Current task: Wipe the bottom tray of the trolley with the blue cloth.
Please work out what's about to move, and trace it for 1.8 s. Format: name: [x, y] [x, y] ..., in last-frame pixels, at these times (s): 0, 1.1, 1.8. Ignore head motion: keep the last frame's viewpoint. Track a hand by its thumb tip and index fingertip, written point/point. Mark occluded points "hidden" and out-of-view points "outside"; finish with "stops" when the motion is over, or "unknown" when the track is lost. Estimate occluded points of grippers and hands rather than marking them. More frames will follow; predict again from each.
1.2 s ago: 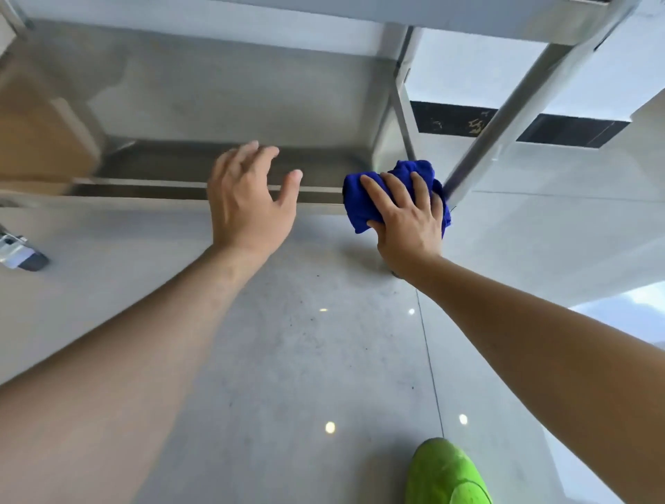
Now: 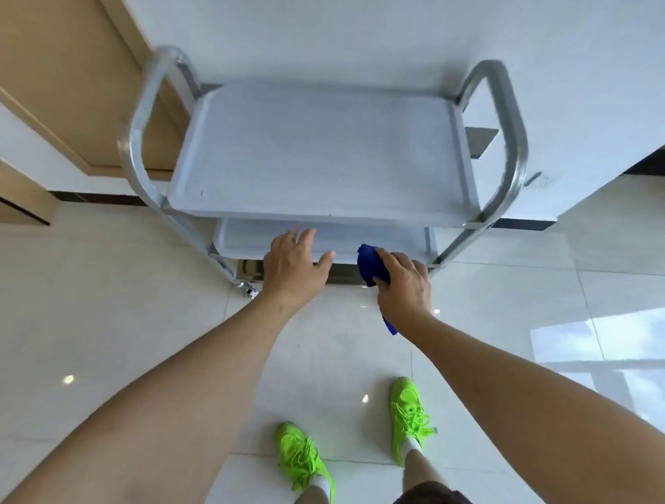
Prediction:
blue cloth: [374, 270] [484, 128] [490, 127]
left hand: [330, 247]/[309, 227] [464, 87]/[440, 72] [471, 100]/[450, 84]
right hand: [384, 278]/[378, 248] [469, 128]/[473, 119] [518, 122]/[508, 111]

